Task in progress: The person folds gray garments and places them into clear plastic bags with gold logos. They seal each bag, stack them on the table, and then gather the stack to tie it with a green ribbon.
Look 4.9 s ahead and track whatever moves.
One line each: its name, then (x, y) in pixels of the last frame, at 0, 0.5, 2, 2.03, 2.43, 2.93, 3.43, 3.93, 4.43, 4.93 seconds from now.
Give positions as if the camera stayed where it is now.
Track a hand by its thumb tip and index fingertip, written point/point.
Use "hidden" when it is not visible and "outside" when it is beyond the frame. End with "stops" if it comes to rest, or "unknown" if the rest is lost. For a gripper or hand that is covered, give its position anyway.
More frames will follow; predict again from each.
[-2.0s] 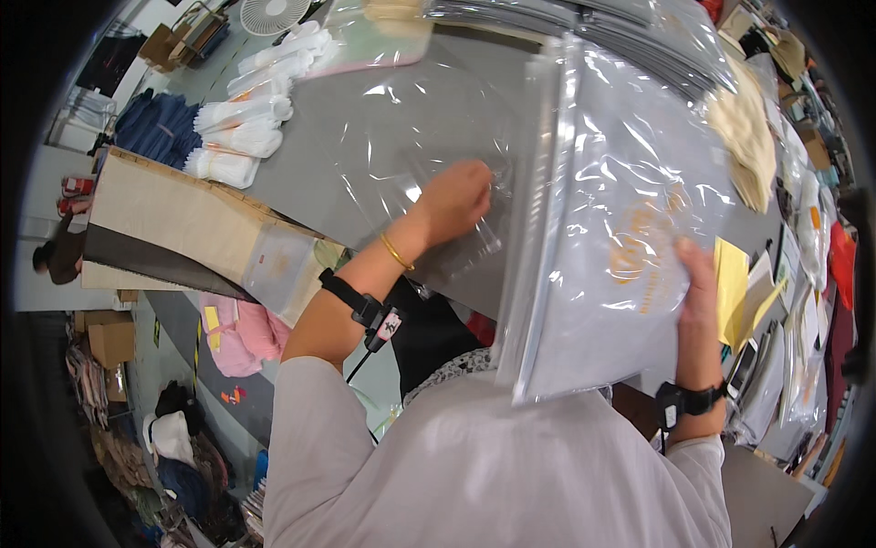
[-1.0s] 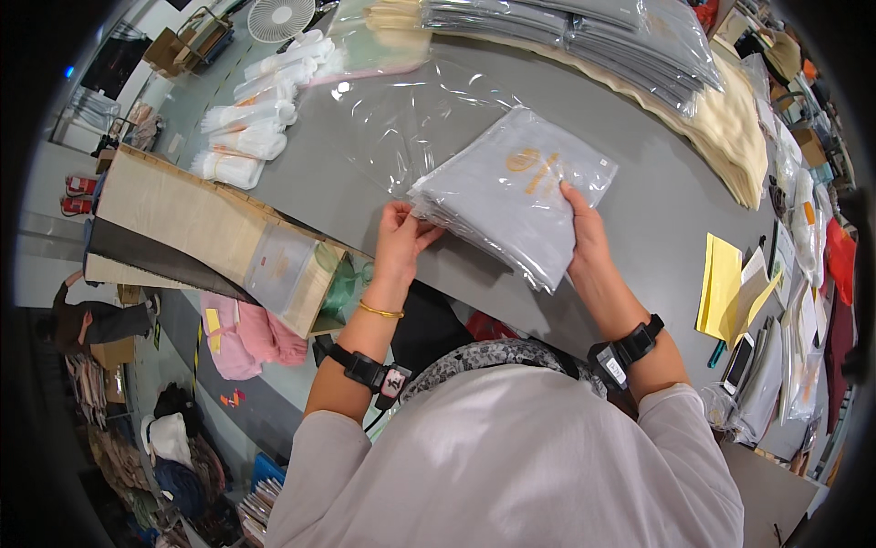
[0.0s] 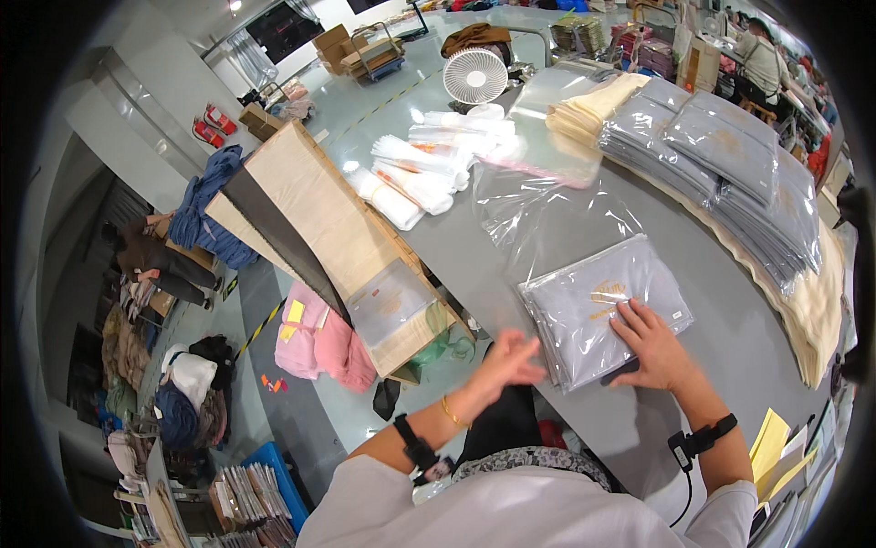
stack of bagged gray garments: (605, 310) (607, 293) (556, 221) (553, 219) (566, 226) stops
large clear plastic bag: (561, 233) (565, 231) (580, 294) (581, 289) (570, 291) stops
left hand: (536, 334)/(526, 329) (560, 362)/(581, 348) (588, 462)/(600, 451) (587, 460)/(598, 450) (424, 345)/(426, 329) (386, 308)/(381, 293) (381, 306)/(376, 292) (401, 316)/(392, 301) (392, 304)/(385, 295) (399, 316)/(392, 300)
right hand: (614, 378)/(616, 315) (622, 335)/(614, 300) (591, 247)/(567, 222) (590, 242)/(568, 215) (624, 380)/(616, 338) (630, 389)/(643, 354) (633, 389)/(645, 351) (632, 392)/(651, 353) stops

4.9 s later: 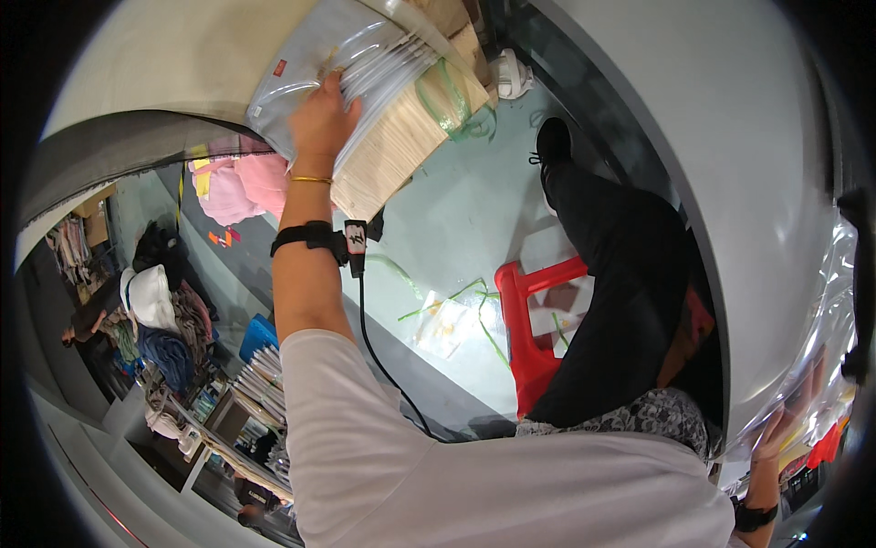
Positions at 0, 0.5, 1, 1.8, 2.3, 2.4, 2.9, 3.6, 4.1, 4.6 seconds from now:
large clear plastic bag: (832, 281) (832, 281) (832, 281) (832, 281) (832, 281) (832, 281) (832, 281) (832, 281) (832, 281) (797, 197)
stack of bagged gray garments: (335, 71) (279, 131) hidden (776, 454) (772, 458) (772, 469) hidden (779, 468) (778, 481) (778, 459)
single bagged gray garment: hidden hidden (776, 512) (776, 390) (825, 451) hidden (777, 479) hidden hidden hidden
left hand: (358, 100)/(337, 76) (254, 133)/(249, 109) outside (781, 381)/(780, 354) (780, 389)/(782, 356) (774, 408)/(788, 369) unknown
right hand: (784, 403)/(814, 358) (759, 437)/(787, 386) (759, 522)/(803, 447) (778, 401)/(770, 386) unknown

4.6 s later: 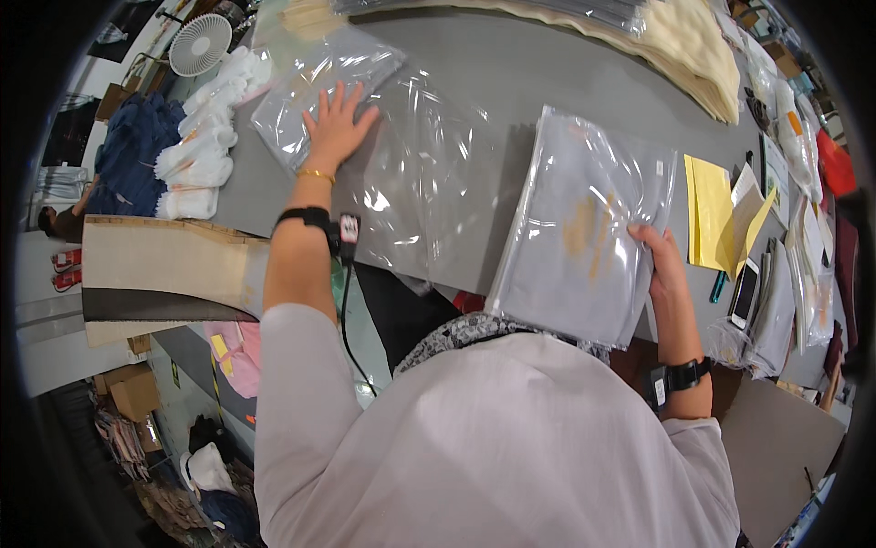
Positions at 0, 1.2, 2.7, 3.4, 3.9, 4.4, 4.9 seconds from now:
large clear plastic bag: (390, 151) (351, 183) (342, 137) (361, 129) (362, 146) (388, 156) (397, 152)
stack of bagged gray garments: (586, 230) (508, 243) (510, 191) (469, 228) (457, 248) (446, 235) (440, 201)
left hand: (376, 117)/(356, 87) (416, 245)/(409, 226) (429, 222)/(426, 231) (395, 263)/(379, 253) (388, 296)/(391, 292) (396, 321)/(404, 314) (465, 336)/(456, 321)
right hand: (635, 228)/(628, 216) (558, 222)/(548, 213) (461, 226)/(434, 197) (542, 139)/(528, 134) (538, 171)/(532, 175) (532, 275)/(513, 246) (489, 225)/(479, 200)

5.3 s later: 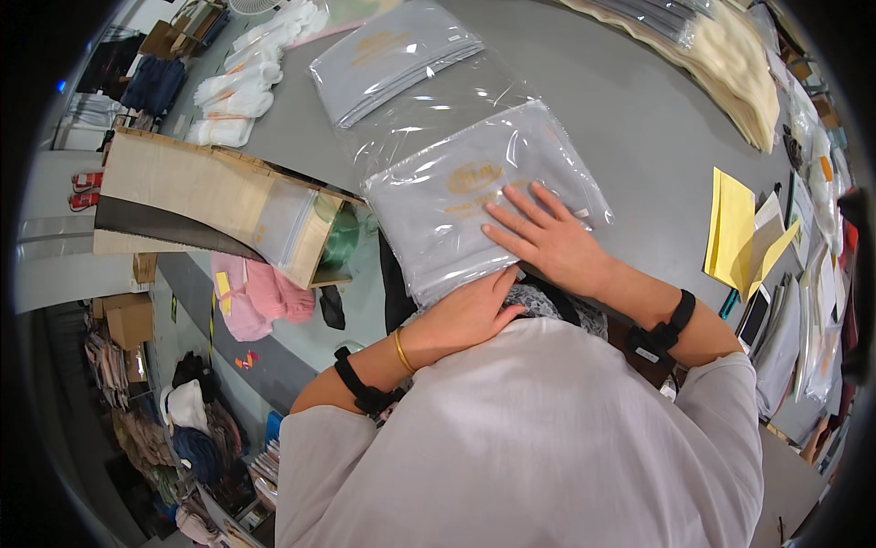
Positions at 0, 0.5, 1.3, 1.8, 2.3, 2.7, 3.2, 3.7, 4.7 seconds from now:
stack of bagged gray garments: (393, 58) (393, 58) (393, 58) (393, 58) (393, 58) (393, 58) (393, 58) (397, 45) (417, 53)
large clear plastic bag: (438, 123) (437, 132) (445, 122) (448, 122) (448, 122) (449, 120) (435, 101) (428, 98) (442, 105)
stack of bagged gray garments: (479, 195) (445, 137) (443, 105) (443, 105) (443, 105) (443, 105) (443, 105) (445, 116) (451, 142)
left hand: (522, 311)/(514, 263) (505, 305)/(510, 267) (417, 147)/(427, 112) (430, 153)/(441, 116) (450, 176)/(468, 138) (448, 177)/(469, 138) (385, 229)/(401, 203) (360, 185)/(372, 197) (330, 135)/(346, 130)
right hand: (520, 245)/(489, 219) (491, 169)/(452, 150) (515, 235)/(500, 233) (502, 237)/(499, 231) (510, 245)/(499, 238) (580, 277)/(580, 272) (642, 188)/(620, 153) (554, 97)/(563, 121) (493, 65)/(495, 74)

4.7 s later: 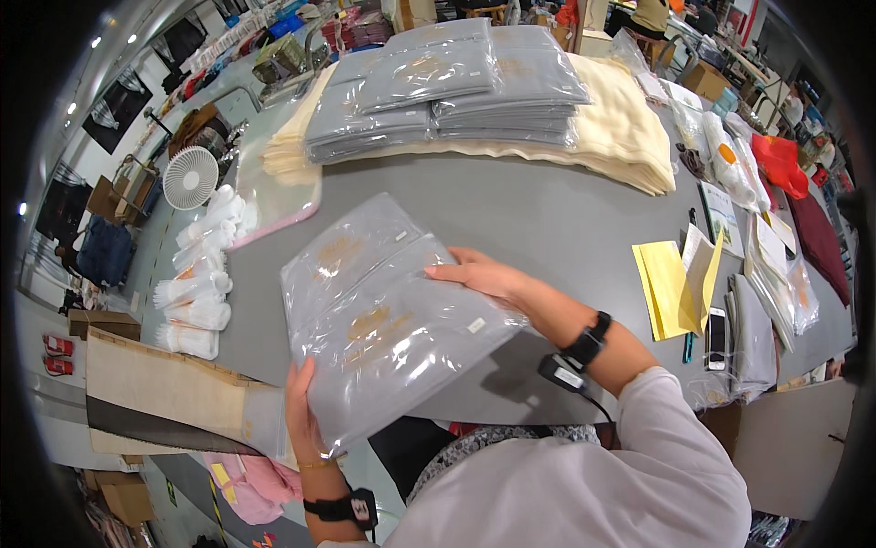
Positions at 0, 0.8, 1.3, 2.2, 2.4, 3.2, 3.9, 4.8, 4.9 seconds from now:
stack of bagged gray garments: (349, 251) (394, 74) hidden hidden hidden hidden hidden hidden hidden
large clear plastic bag: (390, 315) (462, 65) hidden hidden hidden hidden (505, 76) stops
stack of bagged gray garments: (408, 342) (483, 62) hidden hidden hidden hidden hidden hidden hidden
stack of bagged gray garments: (267, 418) (267, 418) (267, 418) (259, 409) (258, 410) (226, 459) (432, 326) (451, 324) (454, 325)
left hand: (301, 357)/(312, 347) (212, 270)/(212, 256) (294, 455)/(287, 453) (278, 413)/(273, 413) (277, 413)/(272, 414) (238, 477)/(232, 463) (379, 325)/(376, 304) (404, 326)/(383, 320) (407, 325)/(387, 323)
right hand: (421, 264)/(423, 258) (530, 32)/(535, 36) unknown

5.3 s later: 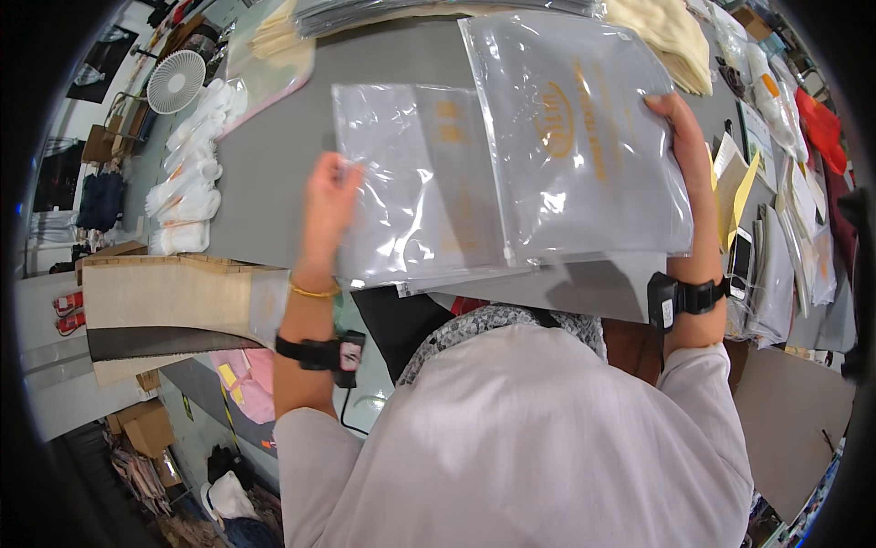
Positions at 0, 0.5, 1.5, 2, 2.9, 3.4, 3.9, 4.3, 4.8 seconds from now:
stack of bagged gray garments: (418, 185) (454, 143) (465, 198) (468, 195) (519, 194) (513, 160) (447, 203) (453, 187) (420, 171)
large clear plastic bag: hidden hidden hidden hidden (264, 59) (325, 164) (306, 157) (343, 137) (316, 147)
left hand: (353, 167)/(342, 169) (353, 160)/(375, 160) (412, 223)/(392, 182) (405, 216)/(403, 185) (249, 87)/(248, 86) (366, 161)/(365, 154) (376, 196)/(369, 178) (332, 213)/(333, 214) (373, 205)/(371, 199)
right hand: (649, 100)/(630, 89) (520, 125)/(499, 142) (509, 171)/(527, 170) (498, 172)/(502, 176) (554, 189)/(553, 185) (580, 163)/(566, 141) (485, 180)/(481, 181) (498, 158)/(491, 165) (448, 178)/(466, 104)

